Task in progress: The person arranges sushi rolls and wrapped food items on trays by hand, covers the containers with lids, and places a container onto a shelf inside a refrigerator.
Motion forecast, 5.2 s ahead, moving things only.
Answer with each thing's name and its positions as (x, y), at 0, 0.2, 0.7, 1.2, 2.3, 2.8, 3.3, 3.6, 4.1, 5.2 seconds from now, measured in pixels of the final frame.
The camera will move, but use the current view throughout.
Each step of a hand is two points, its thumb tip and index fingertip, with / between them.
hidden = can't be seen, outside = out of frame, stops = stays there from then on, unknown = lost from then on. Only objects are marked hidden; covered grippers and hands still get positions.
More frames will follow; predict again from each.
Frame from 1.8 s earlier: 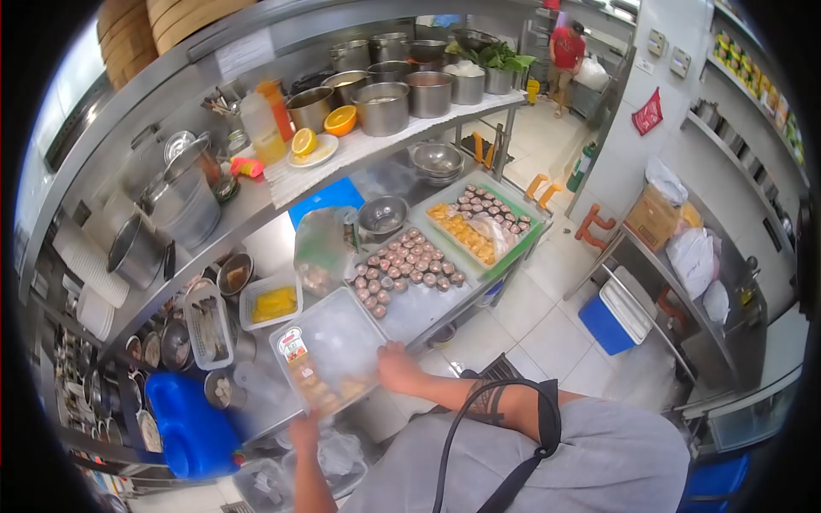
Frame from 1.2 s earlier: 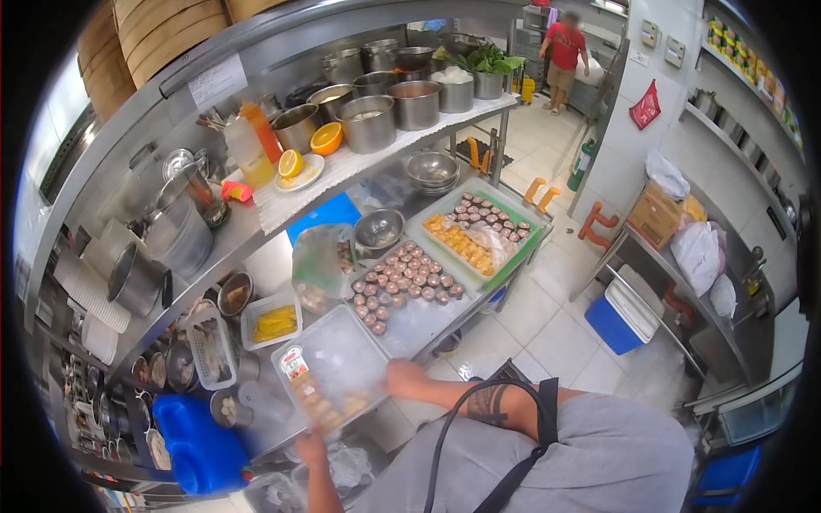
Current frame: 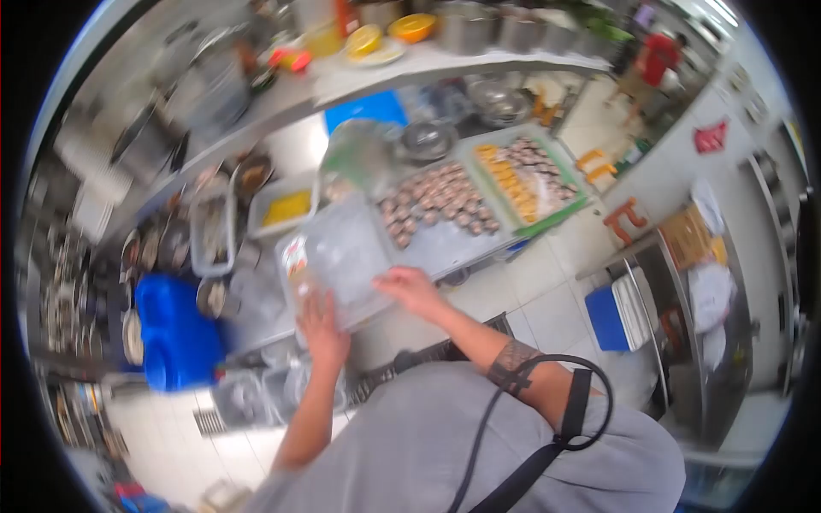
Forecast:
translucent plastic lid with label: (340, 260) (327, 254) (326, 225) hidden hidden hidden hidden hidden hidden hidden
left hand: (342, 325)/(328, 292) (308, 328)/(306, 289) (308, 292)/(316, 253) (369, 309)/(348, 291) (375, 310)/(359, 288) (365, 302)/(350, 286) (478, 252)/(464, 236) (442, 240)/(418, 228) (432, 225)/(424, 210) (476, 240)/(459, 229)
right hand: (376, 290)/(389, 293) (385, 319)/(393, 305) (384, 210)/(381, 196) (391, 104)/(390, 105) (501, 182)/(496, 178) (566, 228)/(566, 222) (572, 190)/(567, 175) (567, 177)/(562, 161) (551, 190)/(547, 176) (564, 199)/(559, 177)

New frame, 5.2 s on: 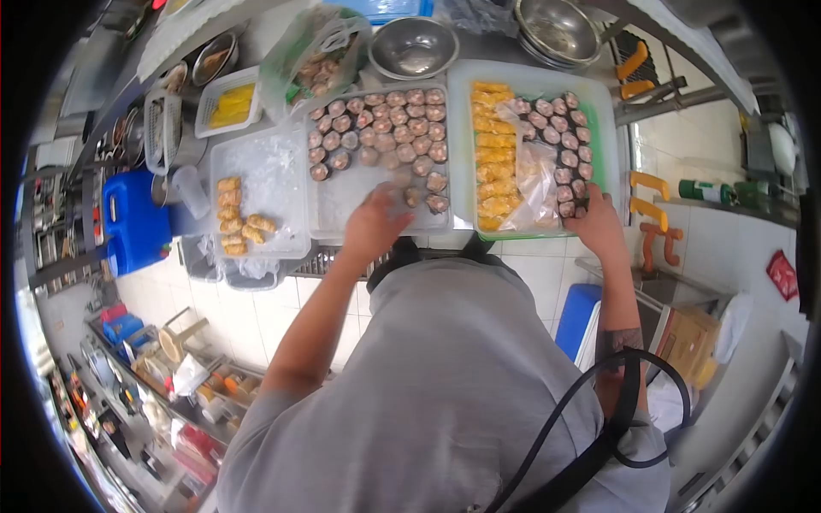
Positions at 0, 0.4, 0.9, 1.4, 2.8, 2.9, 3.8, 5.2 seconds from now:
seaweed-wrapped sushi roll: (580, 209) (581, 211) (585, 211) (491, 177) (336, 217) (333, 216) hidden hidden
seaweed-wrapped sushi roll: hidden hidden (566, 208) hidden (567, 207) (567, 206) (566, 206) (330, 224)
left hand: (402, 216)/(389, 191) (415, 211)/(398, 186) (387, 218)/(373, 187) (335, 220)/(329, 204) (334, 238)/(347, 221) (333, 239)/(344, 221) (335, 238)/(345, 217) (333, 246)/(327, 200)
right hand: (567, 221)/(585, 184) (577, 218)/(588, 195) (578, 216)/(591, 196) (483, 202)/(480, 163) (570, 188)/(582, 177) (565, 184)/(575, 176) (564, 200)/(575, 187) (583, 208)/(590, 192)

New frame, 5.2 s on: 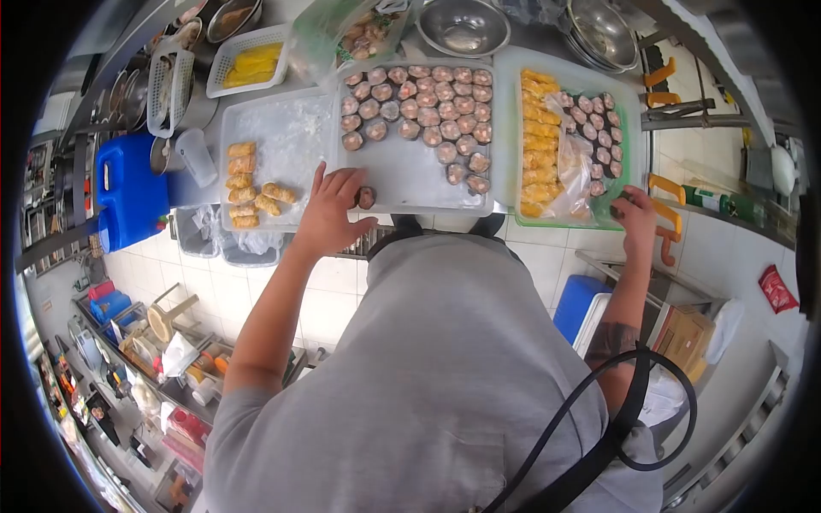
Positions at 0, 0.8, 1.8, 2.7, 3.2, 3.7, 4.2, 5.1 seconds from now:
seaweed-wrapped sushi roll: (618, 209) (407, 197) hidden hidden hidden hidden (382, 198) (382, 198)
seaweed-wrapped sushi roll: hidden hidden (598, 188) (599, 202) (429, 189) (450, 199) hidden hidden
left hand: (368, 222)/(368, 171) (386, 223)/(390, 175) (405, 217)/(422, 195) (395, 217)/(405, 194) (398, 200)/(399, 179) (424, 207)/(432, 182) (452, 223)/(467, 195) (446, 220)/(460, 191)
right hand: (611, 203)/(617, 189) (417, 204)/(398, 188) (598, 186)/(598, 160) (601, 191)/(609, 182) (436, 194)/(422, 180) (464, 197)/(450, 182) (602, 177)/(618, 151) (614, 182)/(619, 158)

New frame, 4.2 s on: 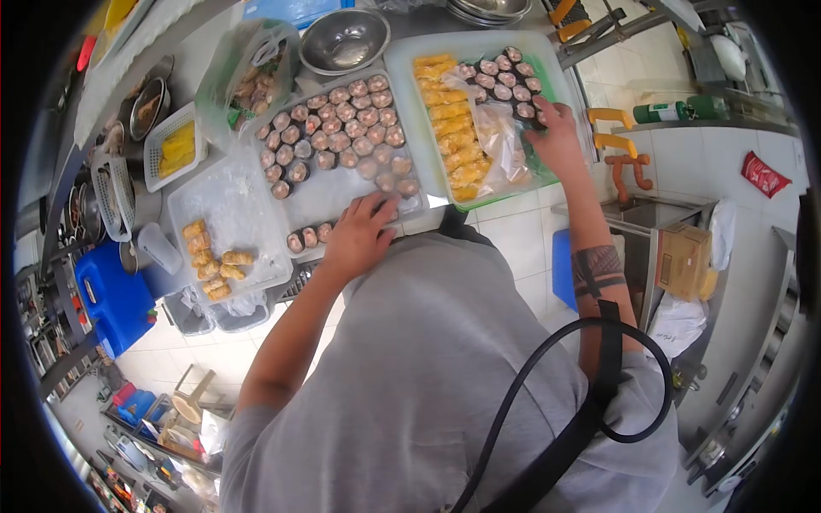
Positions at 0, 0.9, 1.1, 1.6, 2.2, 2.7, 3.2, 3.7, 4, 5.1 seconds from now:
seaweed-wrapped sushi roll: (536, 124) (546, 118) (498, 131) (443, 170) (386, 215) (400, 202) (400, 203) hidden hidden hidden
left hand: (392, 233)/(396, 202) (384, 233)/(387, 201) (393, 237)/(396, 208) (376, 242)/(377, 222) (362, 233)/(359, 206) (392, 218)/(390, 205) (397, 215)/(395, 199) (413, 213)/(401, 204) (413, 208)/(402, 203) (373, 189)/(358, 167)
right hand: (531, 132)/(538, 100) (546, 133)/(541, 107) (498, 153)/(490, 120) (400, 216)/(383, 214) (403, 208)/(381, 199) (416, 210)/(408, 198) (413, 207)/(409, 192) (407, 191)/(409, 173) stops

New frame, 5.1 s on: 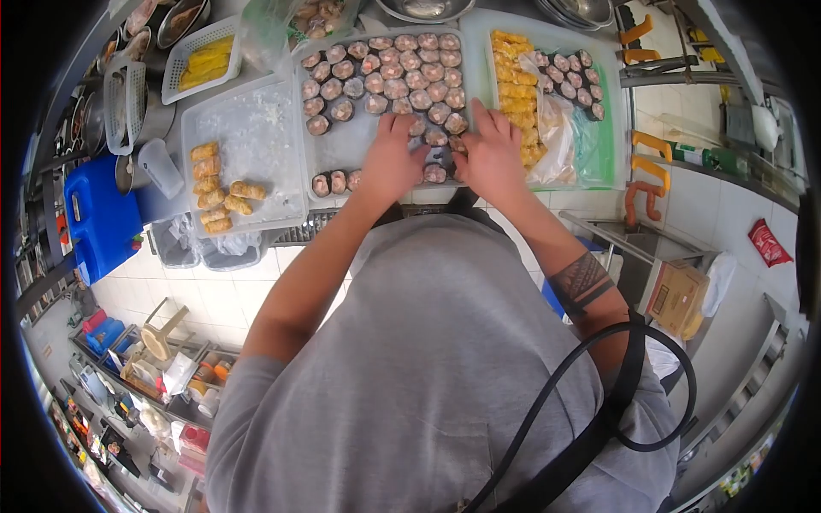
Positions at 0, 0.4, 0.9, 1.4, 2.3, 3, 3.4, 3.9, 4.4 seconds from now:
seaweed-wrapped sushi roll: (457, 144) (458, 146) (508, 113) (458, 146) stops
seaweed-wrapped sushi roll: hidden hidden hidden hidden (600, 111) (584, 104) (604, 109) (392, 155) (395, 146)
left hand: (423, 147)/(413, 120) (424, 150)/(416, 124) (459, 182)/(466, 169) (434, 147)/(431, 128) (434, 147)/(430, 128) (383, 154)/(375, 138) (371, 152)/(366, 137) (376, 158)/(378, 131) (393, 162)/(394, 132)
right hand: (460, 160)/(467, 146) (456, 158)/(466, 140) (512, 127)/(523, 116) (459, 159)/(469, 139) (600, 122)/(607, 105) (578, 114)/(586, 91) (594, 119)/(604, 99) (413, 168)/(398, 156) (423, 158)/(413, 147)

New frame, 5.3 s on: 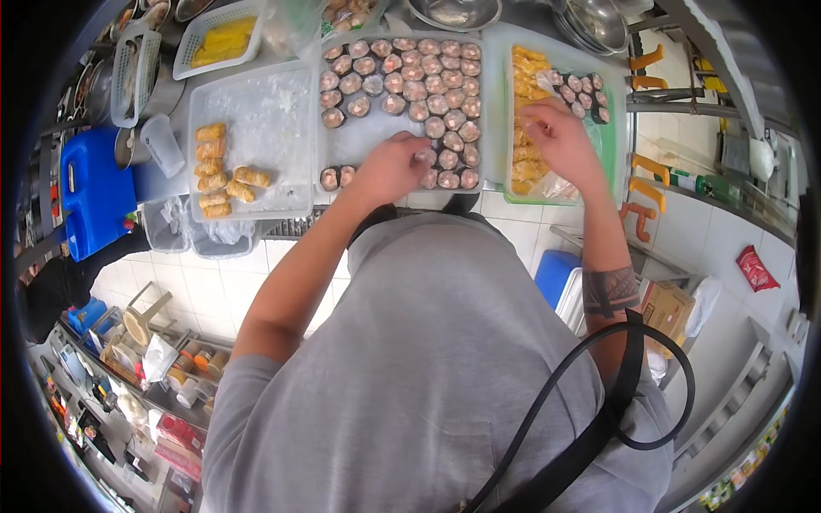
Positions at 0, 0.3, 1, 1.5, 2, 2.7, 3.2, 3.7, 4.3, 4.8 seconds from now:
seaweed-wrapped sushi roll: (600, 114) (600, 114) (598, 98) (398, 128) (388, 158) (405, 153) stops
seaweed-wrapped sushi roll: hidden hidden hidden (593, 82) (593, 82) (589, 84) (597, 99) (391, 113) (359, 155) (371, 155)
left hand: (421, 163)/(429, 144) (438, 163)/(436, 147) (415, 171)/(410, 150) (346, 153)/(346, 136) (371, 160)/(382, 143) (392, 160)/(399, 141) (358, 154)/(358, 133) (311, 145)/(309, 124) (343, 171)/(344, 141) (356, 170)/(363, 142)
right hand: (526, 126)/(521, 114) (594, 131)/(594, 122) (591, 104)/(600, 89) (402, 143)/(388, 121) (419, 162)/(416, 158) (586, 74)/(600, 71) (594, 87)/(595, 87) (402, 133)/(385, 104) (415, 109)/(405, 84) (565, 89)/(566, 68)

